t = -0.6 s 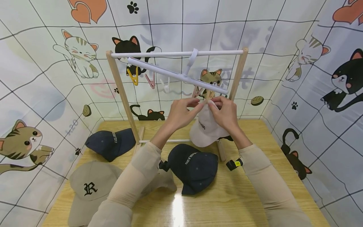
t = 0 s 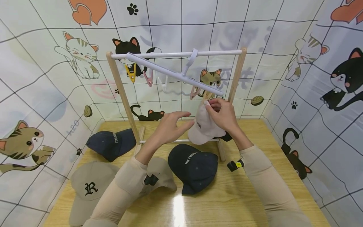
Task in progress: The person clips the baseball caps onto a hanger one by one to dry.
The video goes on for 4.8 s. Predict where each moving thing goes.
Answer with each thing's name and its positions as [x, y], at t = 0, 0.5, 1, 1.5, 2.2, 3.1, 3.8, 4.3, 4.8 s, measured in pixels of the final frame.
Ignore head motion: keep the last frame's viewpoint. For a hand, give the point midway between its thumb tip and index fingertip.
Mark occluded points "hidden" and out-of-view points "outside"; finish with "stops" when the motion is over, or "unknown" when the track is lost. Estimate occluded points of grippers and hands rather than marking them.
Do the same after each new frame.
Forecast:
pale pink baseball cap: [205, 125] [204, 125] [200, 126] [199, 130] stops
navy baseball cap: [193, 168] [193, 168] [193, 168] [195, 166] [195, 163] [193, 162] [191, 160] [190, 158] [190, 152]
left hand: [194, 119] [195, 139] [200, 161] [212, 177] [212, 179] [206, 174] [204, 172] [204, 167] [197, 151]
right hand: [209, 104] [209, 105] [207, 106] [202, 103] [195, 97] [191, 92] [192, 93] stops

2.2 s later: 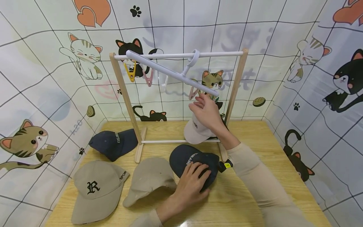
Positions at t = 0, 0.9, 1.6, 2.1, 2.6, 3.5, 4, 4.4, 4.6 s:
navy baseball cap: [196, 164] [194, 162] [192, 161] [191, 158] [191, 152] [182, 138] [179, 131] [173, 122] [175, 123]
left hand: [212, 180] [207, 174] [205, 173] [205, 168] [198, 152] [177, 127] [171, 120] [166, 112] [169, 111]

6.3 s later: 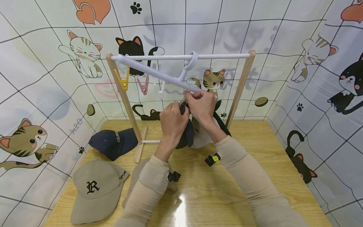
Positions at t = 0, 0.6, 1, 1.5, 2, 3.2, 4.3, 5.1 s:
plain beige baseball cap: [137, 175] [137, 175] [137, 175] [137, 175] [137, 175] [137, 175] [137, 175] [154, 177]
left hand: [185, 110] [186, 109] [187, 108] [186, 108] [187, 109] [183, 119] [162, 158] [159, 182]
right hand: [190, 95] [188, 96] [189, 96] [189, 96] [189, 96] [193, 96] [194, 101] [173, 101]

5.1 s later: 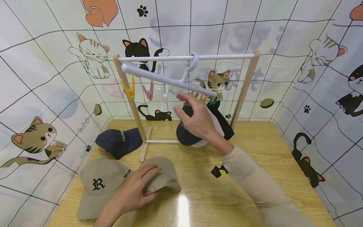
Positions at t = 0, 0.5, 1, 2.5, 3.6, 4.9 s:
plain beige baseball cap: [158, 177] [158, 176] [158, 174] [162, 163] [167, 145] [168, 132]
left hand: [162, 182] [155, 181] [153, 172] [157, 147] [159, 132] [162, 121]
right hand: [178, 101] [169, 97] [168, 93] [164, 92] [165, 92] [167, 96]

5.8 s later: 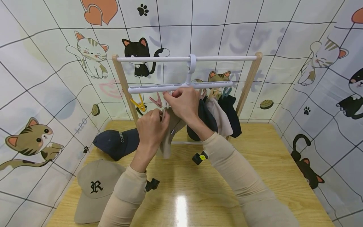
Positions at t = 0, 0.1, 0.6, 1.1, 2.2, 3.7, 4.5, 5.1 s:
plain beige baseball cap: [171, 131] [171, 130] [171, 130] [171, 131] [171, 131] [173, 128] [170, 125] [170, 123]
lavender clip hanger: [187, 87] [187, 87] [187, 87] [187, 87] [184, 86] [178, 85] stops
left hand: [164, 117] [164, 117] [165, 115] [167, 112] [168, 112] [168, 108] [168, 114] [163, 129]

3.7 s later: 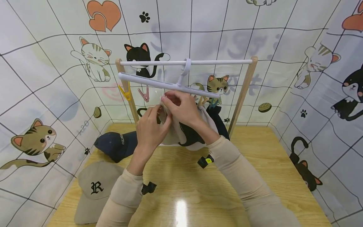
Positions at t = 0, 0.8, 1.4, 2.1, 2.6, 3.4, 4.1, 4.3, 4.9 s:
left hand: [168, 110] [168, 116] [163, 131] [137, 150] [111, 157] [97, 160] [94, 161] [94, 162] [101, 162]
right hand: [165, 97] [166, 100] [167, 104] [166, 107] [156, 108] [149, 97] [144, 91] stops

